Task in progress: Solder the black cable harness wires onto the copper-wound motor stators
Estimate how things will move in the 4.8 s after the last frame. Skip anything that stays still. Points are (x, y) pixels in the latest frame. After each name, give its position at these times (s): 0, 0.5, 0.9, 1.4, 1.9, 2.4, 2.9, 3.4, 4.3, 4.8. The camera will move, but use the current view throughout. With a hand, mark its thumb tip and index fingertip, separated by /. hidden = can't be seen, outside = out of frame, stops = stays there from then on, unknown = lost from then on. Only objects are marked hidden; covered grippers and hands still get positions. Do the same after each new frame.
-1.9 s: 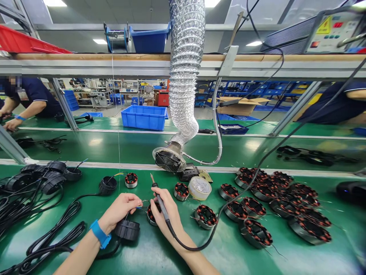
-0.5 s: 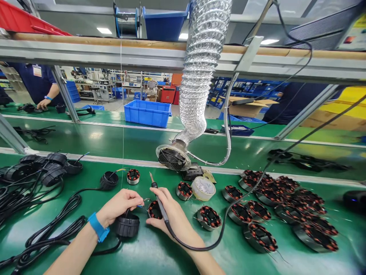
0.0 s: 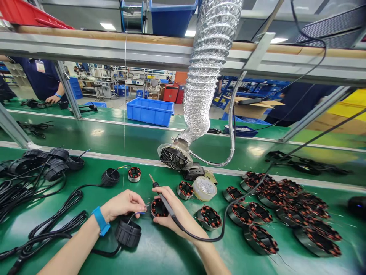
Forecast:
grey soldering iron: (166, 203) (174, 201) (180, 215) (180, 216) (180, 213) (179, 214) (182, 214) (168, 206) (172, 206) (178, 216)
right hand: (158, 219)/(152, 192) (161, 196)/(158, 189) (167, 206)/(161, 212) (165, 207)/(159, 212) (167, 204)/(161, 209) (165, 205)/(160, 211) (169, 203)/(163, 208) (160, 197)/(153, 190) (162, 198)/(155, 193) (164, 208)/(157, 212)

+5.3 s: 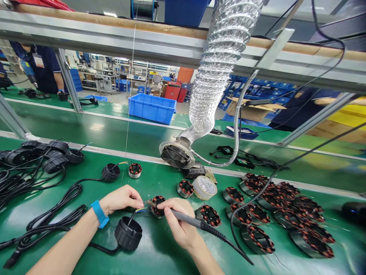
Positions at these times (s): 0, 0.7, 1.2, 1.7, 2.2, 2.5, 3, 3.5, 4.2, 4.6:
grey soldering iron: (181, 216) (184, 216) (184, 216) (183, 206) (169, 203) (173, 201) (175, 199) (174, 199) (189, 210) (187, 212)
black cable harness with round housing: (128, 234) (128, 234) (128, 236) (129, 237) (133, 220) (133, 224) (133, 223) stops
copper-wound motor stator: (158, 207) (158, 207) (158, 207) (158, 207) (161, 205) (165, 201) (165, 201) (164, 200) stops
left hand: (145, 208)/(142, 210) (144, 208)/(142, 210) (144, 209)/(142, 211) (146, 209)/(142, 209) (149, 193)/(145, 195) (152, 196)/(145, 201) (153, 200)/(149, 203) (152, 196)/(149, 200) stops
right hand: (166, 207)/(159, 211) (169, 206)/(161, 210) (169, 206)/(161, 208) (173, 197)/(165, 195) (157, 215)/(160, 184) (163, 209)/(164, 184) (165, 208)/(166, 184) (164, 201)/(165, 181) (178, 203)/(170, 201) (174, 205)/(167, 203)

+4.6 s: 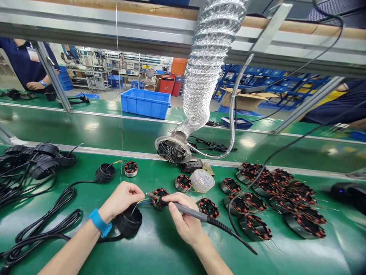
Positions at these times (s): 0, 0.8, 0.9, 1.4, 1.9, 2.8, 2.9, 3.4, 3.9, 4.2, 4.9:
grey soldering iron: (184, 209) (183, 208) (183, 209) (186, 208) (188, 208) (180, 208) (177, 210) (177, 217) (181, 214) stops
right hand: (171, 202)/(164, 202) (170, 202)/(163, 202) (169, 202)/(162, 202) (173, 201)/(165, 200) (174, 201)/(166, 199) (168, 200)/(160, 196) (166, 201)/(157, 199) (164, 207)/(155, 206) (169, 206)/(160, 205) stops

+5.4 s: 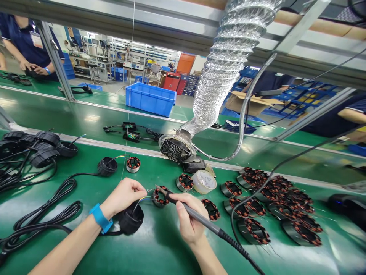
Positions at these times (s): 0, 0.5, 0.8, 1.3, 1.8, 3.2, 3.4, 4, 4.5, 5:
grey soldering iron: (191, 212) (191, 211) (185, 205) (175, 200) (170, 195) (173, 197) stops
black cable harness with round housing: (130, 218) (131, 218) (130, 218) (130, 218) (133, 221) (135, 230) (133, 227) (136, 224) (137, 228) (135, 226)
copper-wound motor stator: (161, 196) (161, 196) (161, 196) (161, 196) (165, 196) (168, 198) stops
left hand: (148, 194)/(147, 197) (149, 193)/(147, 197) (149, 193)/(147, 197) (149, 193)/(147, 197) (156, 197)/(149, 197) (159, 201)/(152, 205) (158, 199)/(150, 200) (161, 196)/(149, 197) (160, 194)/(150, 198) (162, 197)/(146, 197)
right hand: (179, 202)/(170, 199) (179, 201)/(170, 197) (175, 195)/(167, 190) (165, 197)/(162, 182) (162, 204)/(161, 180) (165, 205)/(163, 182) (164, 205)/(163, 182) (163, 205)/(162, 182) stops

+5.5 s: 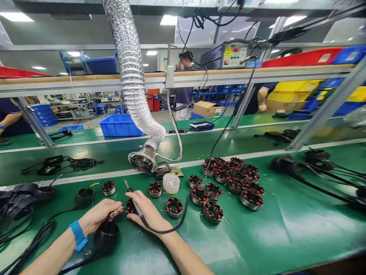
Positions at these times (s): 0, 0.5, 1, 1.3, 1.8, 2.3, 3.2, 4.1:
left hand: (125, 202)/(118, 214) (125, 200)/(118, 211) (123, 204)/(116, 211) (125, 199)/(120, 210) (125, 201)/(120, 208) (124, 198)/(120, 211) (126, 198)/(123, 208) (126, 212)/(119, 220)

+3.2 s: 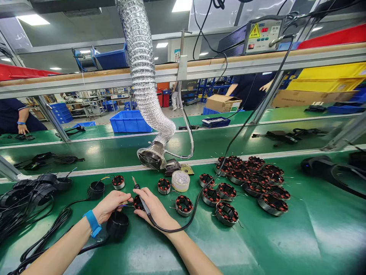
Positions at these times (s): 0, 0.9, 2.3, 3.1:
black cable harness with round housing: (117, 226) (116, 230) (125, 228) (114, 209)
copper-wound motor stator: (140, 203) (139, 203) (139, 201) (125, 188)
left hand: (135, 193)/(133, 202) (135, 206)/(129, 213) (135, 201)/(133, 204) (110, 195)/(113, 196)
right hand: (137, 214)/(132, 191) (137, 213)/(133, 191) (137, 204)/(132, 192) (143, 196)/(137, 187)

